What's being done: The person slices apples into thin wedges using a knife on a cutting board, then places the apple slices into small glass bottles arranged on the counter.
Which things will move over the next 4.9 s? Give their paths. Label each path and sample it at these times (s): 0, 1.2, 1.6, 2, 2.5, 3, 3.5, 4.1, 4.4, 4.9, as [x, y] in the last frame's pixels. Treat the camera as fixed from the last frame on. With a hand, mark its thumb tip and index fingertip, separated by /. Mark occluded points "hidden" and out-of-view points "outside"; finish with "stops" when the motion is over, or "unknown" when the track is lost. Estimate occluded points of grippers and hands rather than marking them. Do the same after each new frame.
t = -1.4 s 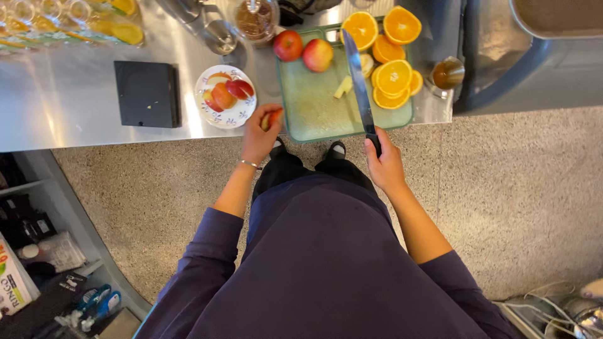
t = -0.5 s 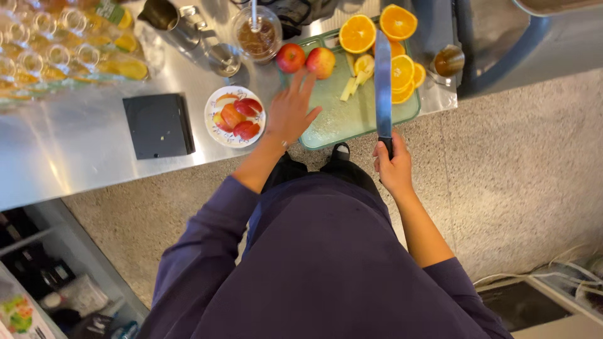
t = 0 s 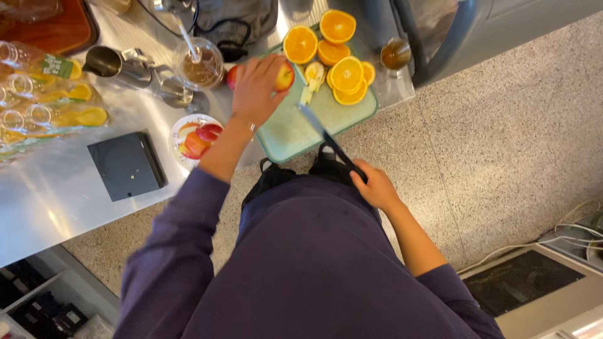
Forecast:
long knife with black handle: [330, 141] [290, 125] [298, 133] [300, 134] [305, 143] [303, 136] [316, 127] [315, 118] [318, 99] [340, 96]
red and yellow apple: [280, 75] [286, 125] [288, 124] [290, 125] [292, 127] [315, 103] stops
left hand: [283, 95]/[280, 61] [294, 138]/[279, 127] [294, 138]/[279, 126] [297, 140]/[281, 128] [297, 141]/[283, 130] [296, 145]/[276, 128] [296, 158]/[298, 138] [302, 143]/[294, 121] [321, 116]/[313, 82] [297, 111]/[289, 93]
right hand: [351, 174]/[352, 162] [324, 165]/[328, 157] [331, 172]/[335, 164] [331, 171]/[337, 163] [332, 173]/[335, 160] [329, 167]/[336, 152] [337, 160]/[344, 152] [335, 159]/[338, 149] [334, 143]/[337, 134] [351, 142]/[353, 133]

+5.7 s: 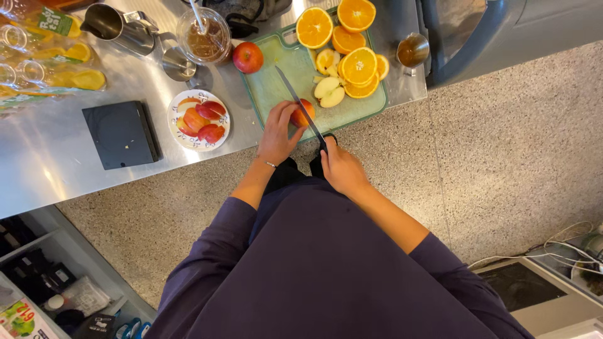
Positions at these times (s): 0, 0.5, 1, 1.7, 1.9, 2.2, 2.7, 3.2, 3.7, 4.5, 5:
long knife with black handle: [302, 109] [301, 108] [302, 117] [305, 104] [295, 103] [291, 105] [290, 101] [286, 97] [292, 112] [292, 100] [348, 70]
red apple wedge: hidden hidden hidden [286, 113] [286, 116] [287, 116] [287, 115] [284, 114] [288, 116] [279, 108] [283, 86]
left hand: [303, 130]/[295, 105] [301, 129]/[296, 109] [300, 128]/[294, 113] [295, 116]/[283, 107] [289, 118]/[285, 114] [291, 118]/[286, 112] [292, 117]/[287, 111] [290, 116]/[284, 111] [292, 117]/[287, 112] [273, 114]/[273, 101] [284, 94]/[278, 76]
right hand: [322, 153]/[327, 143] [320, 153]/[326, 145] [321, 160]/[327, 156] [323, 151]/[329, 141] [316, 151]/[324, 145] [313, 151]/[320, 143] [311, 147]/[318, 144] [306, 142]/[312, 138] [313, 154]/[319, 150] [317, 141]/[324, 135] [350, 124]/[357, 122]

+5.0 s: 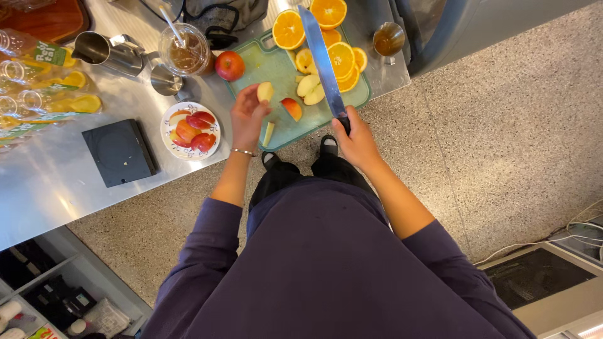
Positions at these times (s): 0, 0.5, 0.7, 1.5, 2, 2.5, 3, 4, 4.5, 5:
long knife with black handle: [325, 71] [311, 117] [297, 119] [332, 97] [298, 118] [284, 122] [283, 123] [287, 130] [305, 95] [288, 102]
red apple wedge: [266, 92] [269, 102] [270, 104] [273, 110] [275, 113] [276, 114] [276, 113] [280, 115] [279, 119] [204, 130]
pale apple core strip: [269, 134] [268, 136] [268, 137] [283, 71] stops
left hand: [267, 100]/[260, 84] [278, 120]/[262, 100] [269, 140]/[266, 126] [285, 74]/[278, 57] [280, 128]/[270, 98] [279, 128]/[271, 108] [278, 126]/[270, 110] [279, 128]/[272, 112] [286, 133]/[278, 106] [215, 140]/[196, 122]
right hand: [333, 123]/[340, 120] [331, 160]/[337, 148] [319, 159]/[322, 146] [341, 147]/[347, 134] [314, 161]/[318, 147] [305, 163]/[307, 150] [304, 165]/[308, 154] [304, 166]/[310, 162] [314, 148]/[321, 139] [305, 150]/[308, 138]

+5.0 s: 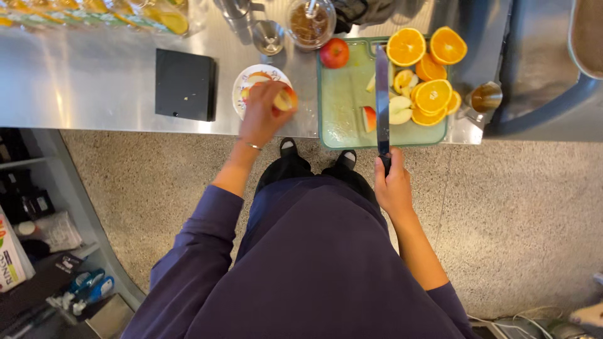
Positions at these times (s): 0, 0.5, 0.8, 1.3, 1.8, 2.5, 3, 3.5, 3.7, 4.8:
long knife with black handle: [383, 109] [362, 102] [396, 111] [442, 131] [389, 149] [366, 126] [365, 116] [361, 113] [361, 115] [363, 127]
red apple wedge: [285, 99] [258, 101] [262, 99] [268, 95] stops
red and yellow apple wedge: [369, 119] [369, 119] [369, 119] [376, 117] [324, 102] [342, 115] stops
left hand: [292, 113]/[285, 89] [272, 115]/[253, 86] [299, 115]/[291, 96] [378, 127]/[380, 107] [315, 99]/[322, 99] [348, 117]/[343, 115] stops
right hand: [377, 160]/[385, 151] [361, 151]/[369, 142] [388, 158]/[397, 150] [423, 176]/[431, 169] [398, 183]/[403, 172] [375, 172]/[381, 155] [373, 167]/[380, 149] [369, 166]/[375, 151] [369, 161]/[375, 147] [369, 171]/[376, 157]

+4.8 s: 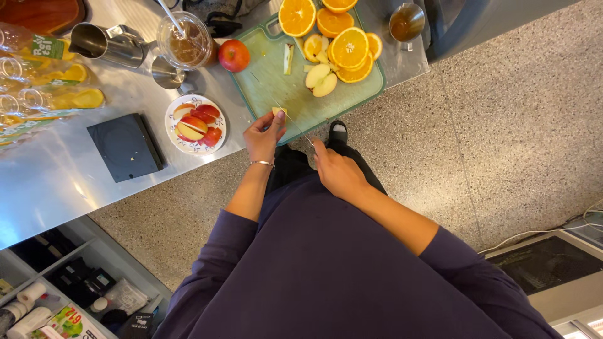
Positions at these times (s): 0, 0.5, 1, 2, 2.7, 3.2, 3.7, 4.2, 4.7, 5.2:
long knife with black handle: [290, 120] [288, 118] [290, 119] [310, 100] [337, 109] [295, 116] [292, 116] [304, 132] [295, 120] [314, 117]
red and yellow apple wedge: [279, 113] [279, 112] [280, 113] [254, 118] [266, 133] [275, 123] [278, 118] [275, 115] [273, 116] [285, 119]
left hand: [280, 113]/[277, 112] [281, 113]/[279, 113] [280, 114]/[279, 113] [255, 120]/[255, 113] [290, 133]/[282, 111] stops
right hand: [315, 158]/[315, 142] [313, 155]/[314, 142] [316, 157]/[318, 146] [342, 138]/[341, 126] [362, 148]/[362, 136] [327, 158]/[328, 143] [320, 160]/[321, 146] [329, 174]/[334, 167] [319, 163]/[324, 156] [338, 155]/[341, 144]

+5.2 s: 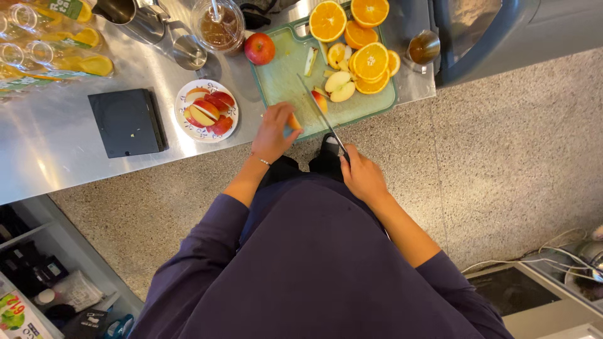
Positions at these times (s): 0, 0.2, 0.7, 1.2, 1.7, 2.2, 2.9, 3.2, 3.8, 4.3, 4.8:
long knife with black handle: [324, 118] [315, 126] [319, 132] [317, 131] [311, 130] [303, 130] [293, 121] [295, 119] [296, 117] stops
red and yellow apple wedge: [319, 102] [319, 102] [313, 115] [314, 115] [301, 115] [270, 107] [172, 142] [176, 140] [176, 140] [176, 140] hidden
thin apple wedge: [293, 121] [268, 114] hidden hidden hidden [263, 115] hidden hidden [175, 108] [171, 114] [175, 106]
left hand: [300, 130]/[293, 107] [274, 119]/[273, 104] [315, 102]/[305, 101] [308, 118]/[307, 106] [304, 117]/[299, 109] [274, 107]/[274, 98] [187, 129]/[177, 130] [164, 131]/[172, 136] [177, 106]/[170, 101] [189, 139]/[167, 109] [213, 130]/[188, 109]
right hand: [341, 158]/[346, 148] [340, 161]/[342, 151] [341, 161]/[343, 149] [341, 159]/[343, 148] [339, 158]/[339, 145] [335, 160]/[335, 145] [323, 151]/[325, 136] stops

